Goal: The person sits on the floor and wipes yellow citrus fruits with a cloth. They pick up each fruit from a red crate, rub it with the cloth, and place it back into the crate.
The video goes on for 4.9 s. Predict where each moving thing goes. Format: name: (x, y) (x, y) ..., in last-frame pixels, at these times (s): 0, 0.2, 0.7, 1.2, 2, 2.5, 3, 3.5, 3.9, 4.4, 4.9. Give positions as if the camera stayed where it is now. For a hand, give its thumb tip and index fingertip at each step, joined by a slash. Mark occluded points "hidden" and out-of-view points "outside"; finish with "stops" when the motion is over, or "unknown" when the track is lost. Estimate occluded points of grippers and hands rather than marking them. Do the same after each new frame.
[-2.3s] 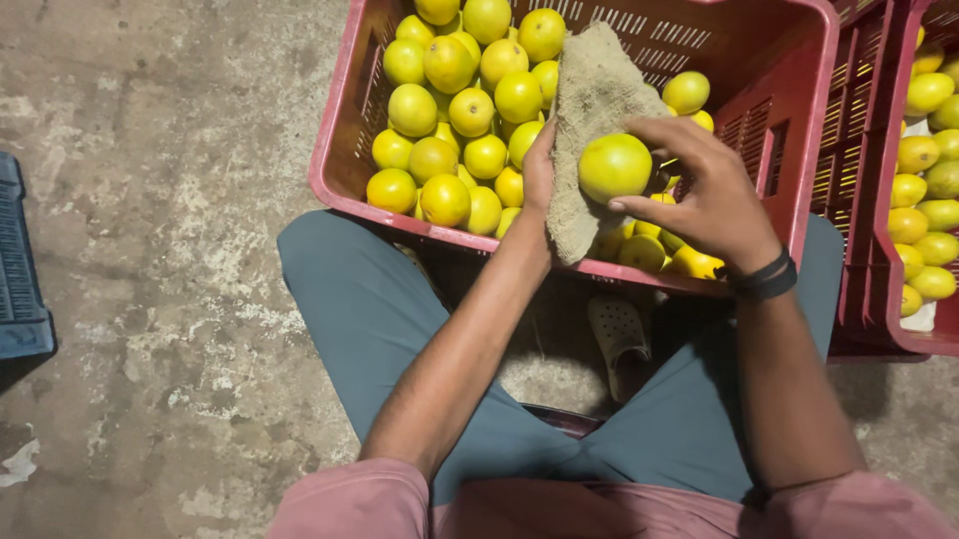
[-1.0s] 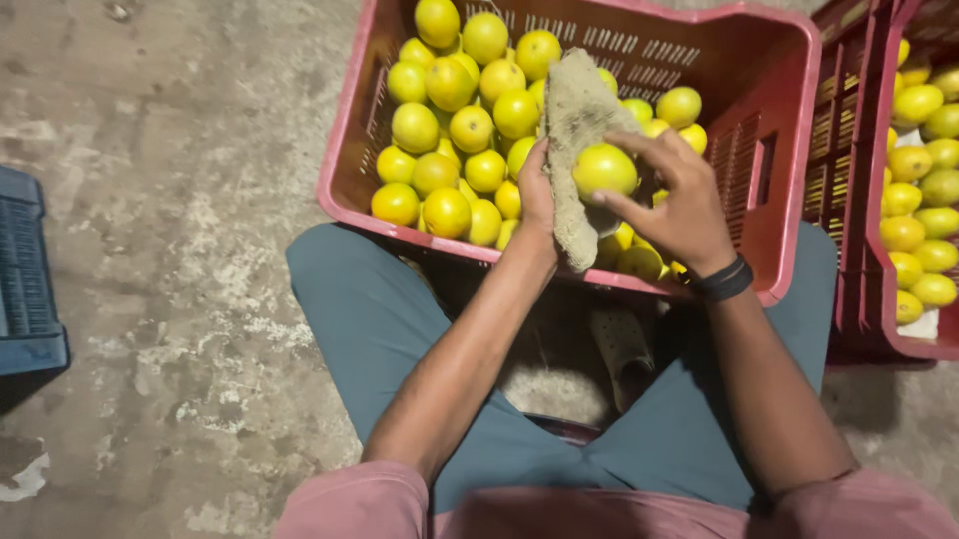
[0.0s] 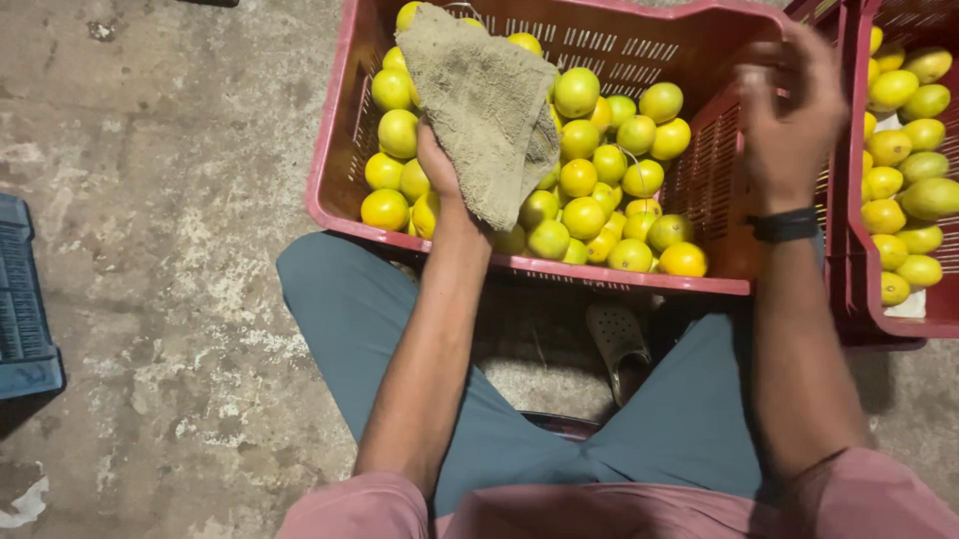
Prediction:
beige wiping cloth: (485, 114) (482, 115) (482, 122) (551, 172) (549, 185) (548, 189) (545, 184) (543, 161) (543, 173) (557, 177) (548, 155)
oval yellow citrus fruit: (575, 91) (575, 91) (603, 132) (566, 134) (570, 162) (558, 157) (554, 163) (553, 188) (553, 131) (564, 145) (561, 189)
left hand: (429, 115)/(472, 82) (424, 113)/(465, 78) (421, 122)/(466, 86) (493, 135)/(552, 113) (497, 145)/(557, 125) (496, 145)/(553, 123) (503, 139)/(566, 123) (498, 146)/(553, 126) (514, 140)/(564, 122) (518, 140)/(566, 123) (510, 145)/(562, 126)
right hand: (756, 85)/(782, 39) (624, 101)/(627, 52) (591, 153)/(598, 107) (565, 172)/(576, 99) (560, 183)/(574, 131) (567, 153)/(572, 105) (585, 136)/(611, 92) (542, 209)/(554, 151) (550, 168)/(564, 94) (586, 127)/(596, 99) (565, 201)/(579, 166)

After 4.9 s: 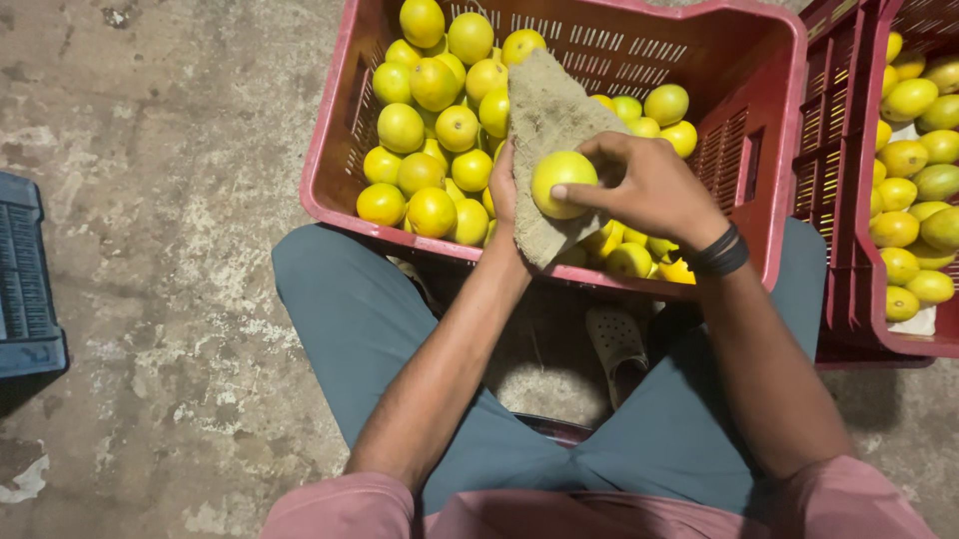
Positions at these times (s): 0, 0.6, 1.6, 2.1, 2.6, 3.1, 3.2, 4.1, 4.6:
oval yellow citrus fruit: (563, 184) (559, 179) (571, 121) (567, 166) (566, 166) (564, 142) (562, 165) (574, 124) (560, 154)
left hand: (514, 134)/(569, 117) (508, 134)/(563, 116) (513, 133)/(563, 114) (523, 121)/(577, 113) (514, 116)/(563, 100) (515, 124)/(567, 109) (509, 121)/(557, 100) (503, 123)/(560, 101) (500, 122)/(573, 108)
right hand: (567, 196)/(584, 160) (558, 204)/(564, 144) (579, 128)/(585, 81) (575, 182)/(575, 135) (561, 179)/(560, 130) (557, 175)/(571, 106) (555, 187)/(563, 128) (592, 111)/(600, 79) (574, 134)/(582, 104)

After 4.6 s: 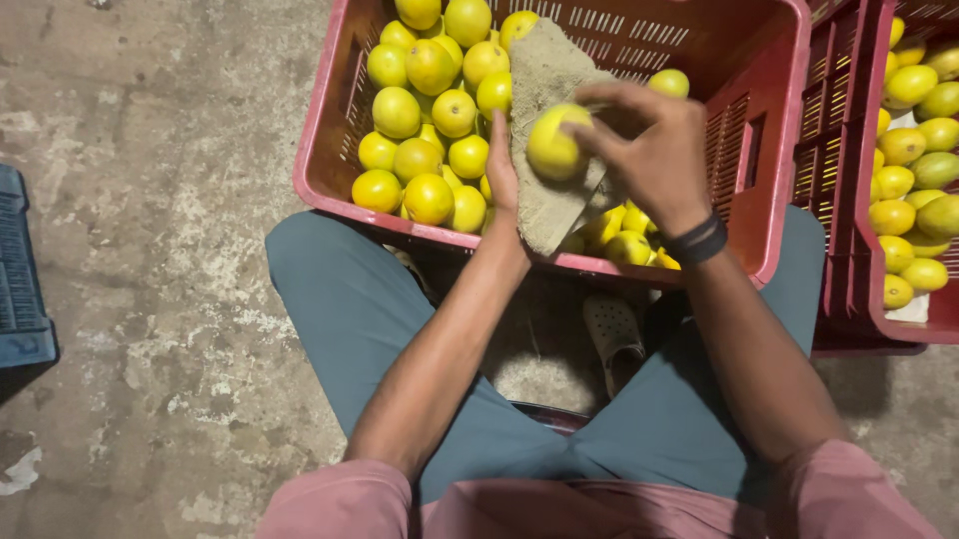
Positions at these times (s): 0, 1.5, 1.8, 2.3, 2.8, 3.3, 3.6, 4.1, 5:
beige wiping cloth: (556, 132) (538, 134) (549, 153) (561, 131) (558, 163) (563, 153) (555, 142) (547, 128) (515, 106)
oval yellow citrus fruit: (559, 142) (559, 178) (556, 105) (574, 151) (572, 135) (573, 108) (581, 134) (890, 60) outside
left hand: (496, 111)/(571, 97) (502, 123)/(542, 97) (508, 118)/(551, 93) (520, 105)/(579, 102) (524, 118)/(576, 103) (518, 113)/(567, 95) (552, 108)/(587, 107) (517, 94)/(560, 86) (450, 72)/(512, 43)
right hand: (573, 122)/(581, 91) (570, 210)/(563, 142) (567, 146)/(578, 81) (581, 150)/(586, 127) (569, 163)/(582, 98) (612, 100)/(624, 62) (571, 164)/(577, 96) (845, 89)/(906, 37) (580, 182)/(587, 160)

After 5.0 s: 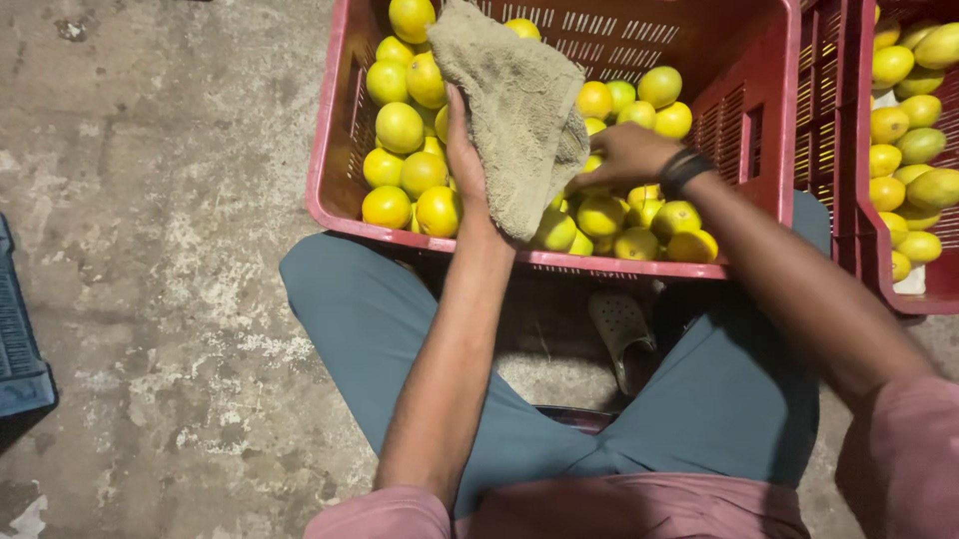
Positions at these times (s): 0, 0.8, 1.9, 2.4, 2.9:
beige wiping cloth: (512, 117) (567, 141) (580, 161) (575, 160) (566, 136)
small orange-yellow citrus fruit: (590, 166) (584, 163) (621, 131) (594, 132) (575, 184)
left hand: (447, 88)/(506, 56) (528, 124)/(583, 112) (539, 128)/(585, 110) (528, 125)/(571, 106) (521, 122)/(568, 101)
right hand: (578, 187)/(584, 164) (578, 191)/(586, 136) (611, 126)/(627, 102) (605, 123)/(615, 86) (579, 183)/(581, 143)

